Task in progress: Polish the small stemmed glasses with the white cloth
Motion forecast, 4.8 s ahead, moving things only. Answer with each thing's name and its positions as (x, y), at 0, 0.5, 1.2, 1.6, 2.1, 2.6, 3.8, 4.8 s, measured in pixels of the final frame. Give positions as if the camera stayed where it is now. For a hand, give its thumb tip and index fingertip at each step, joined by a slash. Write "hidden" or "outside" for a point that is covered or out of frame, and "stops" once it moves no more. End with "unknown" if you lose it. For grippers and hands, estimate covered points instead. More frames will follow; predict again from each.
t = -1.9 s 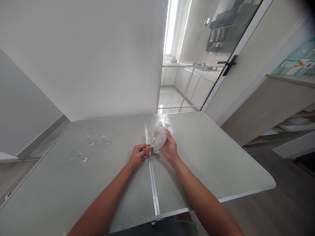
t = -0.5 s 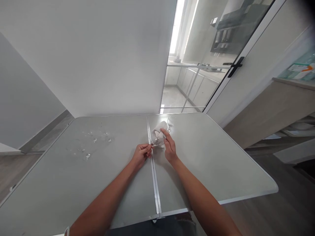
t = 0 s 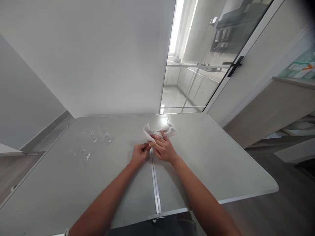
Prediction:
white cloth: (158, 133) (154, 143) (153, 151) (149, 155) (148, 150) (147, 152) (148, 153) (160, 144)
small clear stemmed glass: (153, 140) (152, 137) (151, 138) (147, 140) (143, 140) (143, 141) (139, 139) (139, 138)
left hand: (152, 146)/(152, 151) (150, 144)/(150, 150) (148, 145)/(149, 150) (144, 143)/(149, 137) (143, 143)/(143, 135) (143, 144)/(142, 135) (139, 142)/(139, 134) (139, 140)/(136, 133)
right hand: (155, 147)/(147, 142) (157, 140)/(152, 137) (150, 142)/(151, 141) (150, 144)/(148, 146) (146, 147)/(147, 147) (147, 148)/(147, 148) (149, 147)/(147, 142) (165, 135)/(165, 134)

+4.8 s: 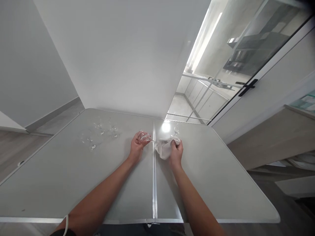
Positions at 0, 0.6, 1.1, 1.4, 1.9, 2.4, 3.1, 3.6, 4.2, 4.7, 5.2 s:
white cloth: (164, 148) (154, 149) (151, 153) (152, 152) (154, 152) (156, 154) (192, 153) (191, 149) (190, 158) (131, 150) (128, 143)
small clear stemmed glass: (147, 138) (145, 143) (142, 142) (142, 142) (142, 142) (149, 142) (200, 137) (191, 136) (189, 138) stops
small clear stemmed glass: (114, 131) (114, 131) (114, 131) (114, 131) (114, 131) (114, 131) (114, 131) (114, 131) (114, 131) (114, 131) (124, 125)
left hand: (146, 141)/(143, 133) (153, 144)/(150, 144) (150, 142)/(147, 142) (151, 143)/(148, 142) (150, 142)/(147, 141) (153, 143)/(153, 141) (150, 140)/(155, 144) stops
right hand: (172, 140)/(171, 139) (162, 142)/(160, 140) (157, 145)/(154, 141) (158, 144)/(156, 141) (159, 144)/(157, 140) (155, 146)/(155, 146) (194, 139)/(193, 142) (188, 138)/(189, 141) (190, 146)/(192, 149) (120, 137)/(120, 133) (126, 127)/(129, 130)

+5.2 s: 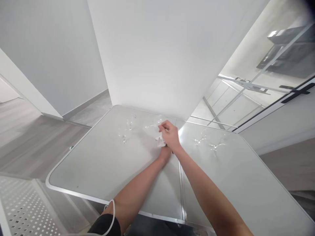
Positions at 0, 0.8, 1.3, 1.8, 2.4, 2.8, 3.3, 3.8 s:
white cloth: (161, 142) (187, 164) (194, 154) (187, 146) (188, 152) (182, 151) (181, 148) (185, 152)
small clear stemmed glass: (156, 124) (177, 141) stops
right hand: (160, 126)/(161, 129) (192, 145)/(189, 147) (202, 148)/(201, 141) (188, 149)/(186, 143) (189, 150)/(184, 148) (180, 153)/(177, 147) (180, 152)/(178, 145) (187, 147)/(181, 146)

